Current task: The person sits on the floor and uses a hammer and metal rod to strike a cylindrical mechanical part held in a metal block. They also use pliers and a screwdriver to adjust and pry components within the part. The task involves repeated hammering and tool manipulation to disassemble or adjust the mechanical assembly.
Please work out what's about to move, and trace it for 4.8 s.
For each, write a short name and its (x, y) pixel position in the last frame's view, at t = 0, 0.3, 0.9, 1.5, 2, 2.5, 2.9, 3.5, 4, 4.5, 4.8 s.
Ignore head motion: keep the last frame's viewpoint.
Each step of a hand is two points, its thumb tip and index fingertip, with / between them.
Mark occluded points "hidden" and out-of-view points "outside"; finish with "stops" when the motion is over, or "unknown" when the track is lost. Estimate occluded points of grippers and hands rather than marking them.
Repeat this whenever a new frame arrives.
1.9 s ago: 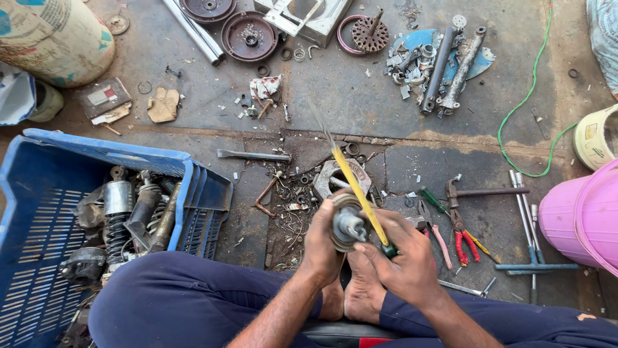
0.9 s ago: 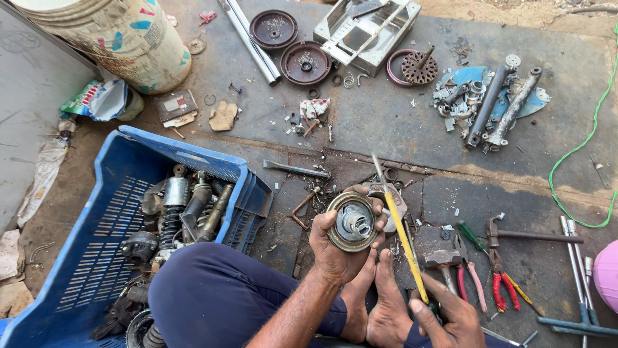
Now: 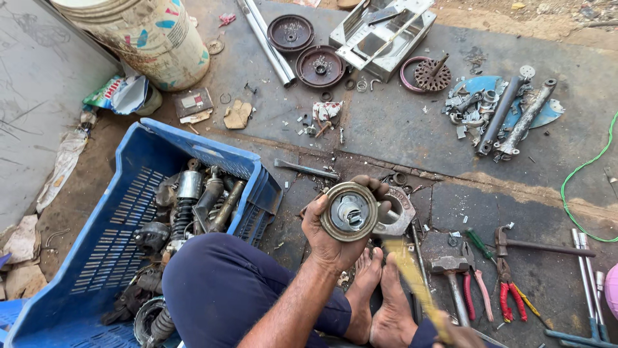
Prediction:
round metal cap assembly: (349, 212) (344, 209) (350, 216) (343, 214) (341, 216) (339, 215) (338, 216) (337, 215) (335, 217) stops
long yellow screwdriver with green handle: (415, 285) (404, 297) (395, 294) (385, 299) (379, 306) (378, 306) (377, 307) (373, 311) (367, 318) (377, 314) (449, 270)
left hand: (323, 195)/(365, 177) (316, 195)/(360, 173) (322, 195)/(360, 184) (319, 194)/(352, 190) (318, 200)/(344, 191) (315, 200)/(340, 189) (314, 200)/(338, 189) (315, 203)/(337, 190) (327, 219)/(340, 204) (308, 194)/(336, 193) (307, 209)/(342, 184)
right hand: (432, 328)/(442, 301) (397, 281)/(398, 267) (386, 262)/(379, 252) (379, 260)/(371, 245) (386, 256)/(368, 248) (384, 255)/(365, 247) (385, 255)/(362, 249) (391, 256)/(369, 251) (396, 256)/(375, 252) (391, 262)/(378, 253) (463, 329)/(474, 294)

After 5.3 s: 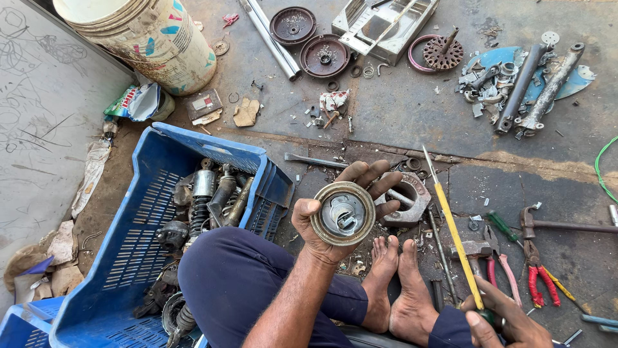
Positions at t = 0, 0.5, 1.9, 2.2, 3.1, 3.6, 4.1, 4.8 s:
round metal cap assembly: (343, 214) (344, 213) (345, 207) (348, 203) (363, 200) (372, 196) (397, 193) (407, 192)
long yellow screwdriver with green handle: (455, 234) (455, 228) (443, 233) (442, 234) (505, 245) (465, 232) (480, 231) (483, 230)
left hand: (315, 207)/(365, 162) (316, 205)/(367, 160) (319, 197)/(360, 154) (325, 188)/(345, 171) (354, 200)/(351, 192) (372, 204)/(360, 199) (396, 209)/(381, 204) (402, 211)/(387, 189)
right hand: (472, 313)/(484, 281) (471, 301)/(480, 270) (454, 297)/(462, 271) (455, 300)/(459, 270) (453, 268)/(459, 247) (456, 272)/(461, 257) (459, 274)/(465, 259) (461, 271)/(473, 258)

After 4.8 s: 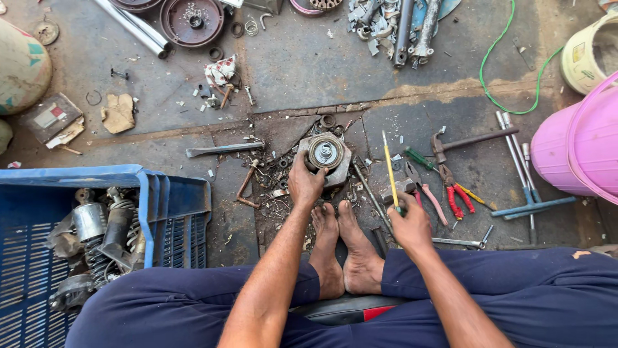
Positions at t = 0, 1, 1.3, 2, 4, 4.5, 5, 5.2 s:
long yellow screwdriver with green handle: (392, 184) (372, 163) stops
left hand: (326, 171)/(306, 154) (303, 133)/(284, 122) (256, 109)/(233, 86) (209, 124)/(186, 106) (264, 124)/(270, 117) (263, 135)/(270, 125) (265, 139)/(272, 128) (268, 147)/(272, 131)
right hand: (391, 210)/(399, 194) (306, 158)/(322, 143) (374, 162)/(386, 139) (478, 197)/(484, 156) unknown

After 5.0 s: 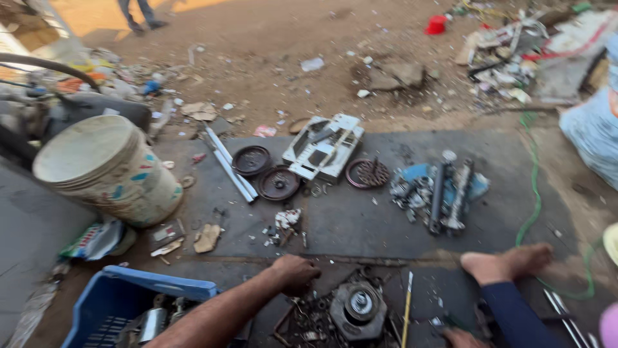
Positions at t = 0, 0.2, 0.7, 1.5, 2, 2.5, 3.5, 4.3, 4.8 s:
steel chisel rod: (282, 284) (282, 284) (282, 284) (282, 284) (282, 284) (282, 284) (295, 272) (395, 253) (432, 274)
left hand: (306, 286)/(315, 277) (307, 295)/(314, 280) (310, 296)/(316, 283) (347, 332)/(345, 325) outside outside (288, 277)/(297, 270) (397, 258)/(389, 238) (427, 271)/(418, 255)

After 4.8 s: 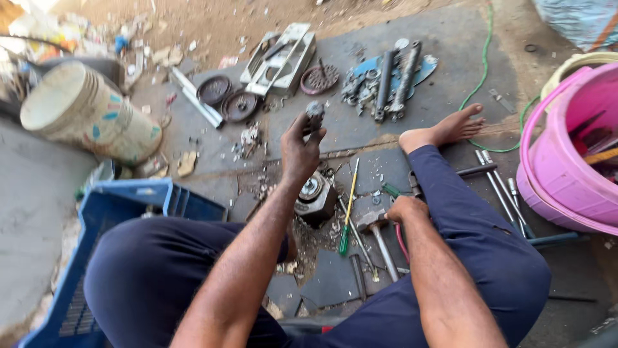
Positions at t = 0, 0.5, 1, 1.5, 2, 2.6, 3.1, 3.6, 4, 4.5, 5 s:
steel chisel rod: (312, 123) (315, 130) (310, 151) (304, 157) (301, 158) (300, 160) (299, 161) (310, 163) (312, 164) (309, 163) (306, 167)
small sledgehammer with metal handle: (380, 241) (380, 241) (380, 241) (380, 241) (380, 241) (380, 241) (380, 241) (380, 241) (380, 241) (384, 244) (385, 228)
left hand: (324, 129)/(316, 117) (324, 137)/(319, 127) (319, 157)/(315, 147) (312, 164)/(311, 156) (309, 164)/(307, 156) (307, 167)/(306, 158) (306, 169)/(305, 159) (318, 171)/(316, 163) (320, 171)/(317, 165) (320, 172)/(316, 162) (317, 174)/(313, 167)
right hand: (387, 217)/(400, 210) (381, 215)/(397, 209) (386, 218)/(401, 214) (390, 222)/(401, 219) (389, 222)/(403, 218) (387, 222)/(404, 216) (388, 223)/(404, 217) (387, 222)/(405, 216) (387, 222)/(407, 215) (384, 258)/(393, 257) (383, 240)/(389, 236)

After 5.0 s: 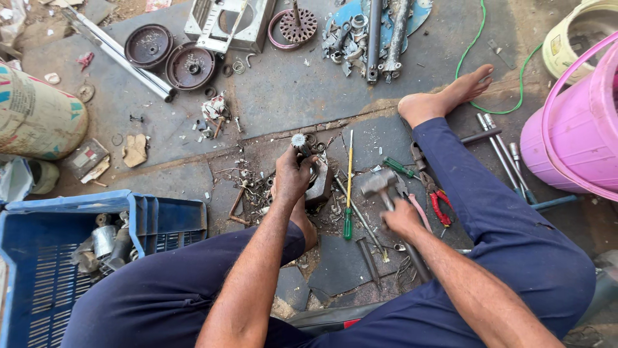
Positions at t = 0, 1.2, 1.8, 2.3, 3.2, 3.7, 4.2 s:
steel chisel rod: (302, 151) (303, 155) (307, 158) (292, 147) (299, 158) (299, 155) (290, 155)
small sledgehammer with metal handle: (390, 206) (347, 146) (337, 148) (351, 168) (377, 160) (373, 162) (359, 160)
left hand: (314, 157)/(308, 149) (313, 159)/(310, 146) (312, 161)/(310, 156) (306, 151)/(299, 141) (310, 161)/(307, 155) (311, 162)/(305, 155) (302, 161)/(296, 150)
right hand: (383, 214)/(388, 208) (352, 167)/(338, 127) (343, 177)/(329, 135) (355, 189)/(346, 151) (375, 178)/(371, 140) (370, 181)/(366, 143) (362, 178)/(359, 141)

